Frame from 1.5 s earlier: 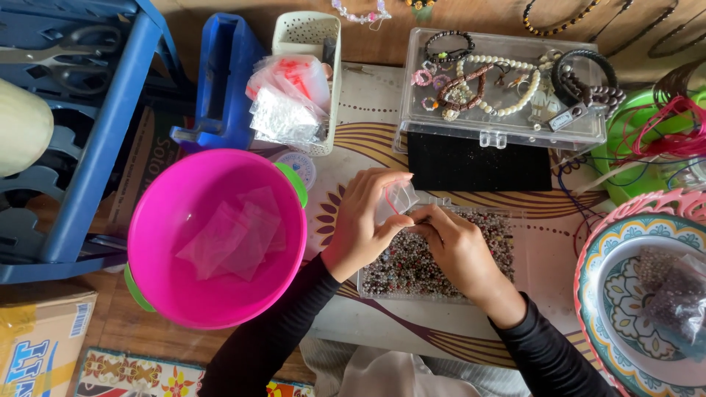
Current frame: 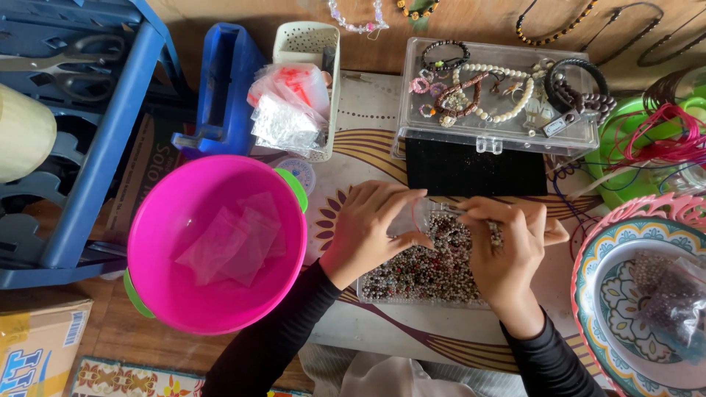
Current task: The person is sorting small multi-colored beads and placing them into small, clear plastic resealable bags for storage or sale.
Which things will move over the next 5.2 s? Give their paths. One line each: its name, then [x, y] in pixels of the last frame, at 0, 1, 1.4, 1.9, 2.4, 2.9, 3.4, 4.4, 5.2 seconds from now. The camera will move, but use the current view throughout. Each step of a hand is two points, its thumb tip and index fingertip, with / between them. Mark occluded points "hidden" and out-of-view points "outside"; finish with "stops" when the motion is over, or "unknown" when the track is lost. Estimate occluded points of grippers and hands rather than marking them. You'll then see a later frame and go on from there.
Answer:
right hand: [459, 209]/[467, 212] [447, 214]/[448, 215] [443, 216]/[452, 215] [427, 226]/[430, 221] [444, 221]/[458, 221] [430, 222]/[436, 219] [428, 221]/[436, 220] [433, 218]/[441, 219] [434, 216]/[440, 214]

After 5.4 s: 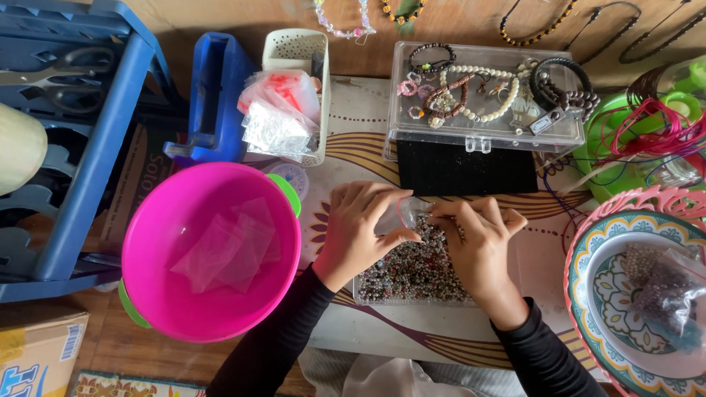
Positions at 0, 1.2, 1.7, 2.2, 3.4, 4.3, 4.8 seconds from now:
small clear zip bag with red seal line: [397, 215] [394, 215] [395, 213] [396, 217] [407, 223] stops
left hand: [426, 238]/[414, 190] [425, 236]/[408, 189] [425, 235]/[407, 190] [427, 244]/[413, 195] [435, 252]/[421, 204] [434, 253]/[427, 205] [436, 253]/[423, 201]
right hand: [433, 214]/[437, 216] [431, 223]/[439, 223] [424, 220]/[429, 218] [430, 222]/[437, 224] [438, 219]/[445, 220] [445, 227]/[451, 226] [453, 222]/[446, 221]

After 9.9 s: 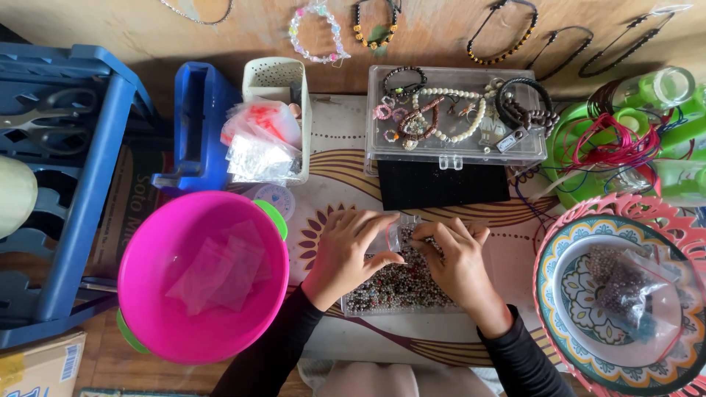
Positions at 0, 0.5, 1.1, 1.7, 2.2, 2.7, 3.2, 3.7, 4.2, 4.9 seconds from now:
small clear zip bag with red seal line: [385, 238] [385, 238] [393, 244] [394, 223] [403, 234] [393, 228] [395, 235] [406, 251] [411, 250] [420, 251]
left hand: [409, 262]/[399, 214] [407, 261]/[398, 215] [411, 274]/[408, 221] [396, 237]/[396, 190] [420, 256]/[409, 209] [410, 250]/[400, 202] [414, 257]/[401, 207] [421, 278]/[419, 227] [426, 276]/[427, 224] [431, 272]/[436, 229]
right hand: [414, 236]/[416, 235] [414, 237]/[416, 239] [430, 233]/[435, 237] [464, 246]/[466, 244] [470, 270]/[469, 258] [410, 298]/[390, 278] [408, 282]/[404, 269] [492, 262]/[473, 263] [503, 257]/[478, 249] [470, 239]/[470, 238]

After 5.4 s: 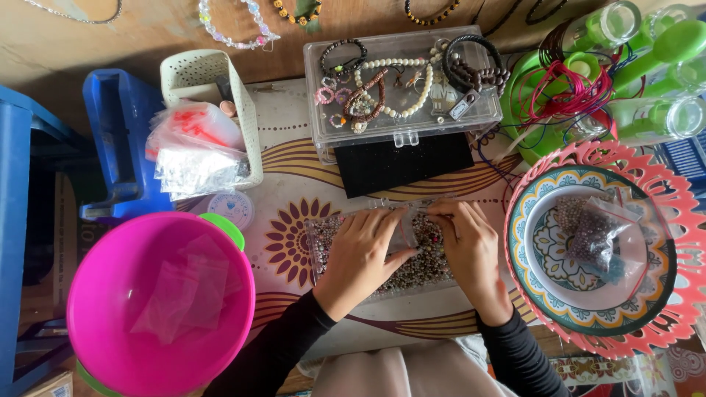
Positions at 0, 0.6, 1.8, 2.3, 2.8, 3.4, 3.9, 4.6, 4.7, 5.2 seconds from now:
small clear zip bag with red seal line: [402, 230] [396, 232] [397, 232] [394, 232] [389, 235] stops
left hand: [416, 248]/[406, 206] [413, 247]/[401, 207] [414, 250]/[404, 209] [411, 249]/[399, 209] [405, 253]/[395, 211] stops
right hand: [433, 212]/[430, 211] [435, 212]/[433, 214] [441, 210]/[440, 212] [429, 218]/[427, 217] [421, 230]/[418, 230] [418, 216]/[415, 216] [412, 222]/[412, 222] [423, 213]/[423, 213] stops

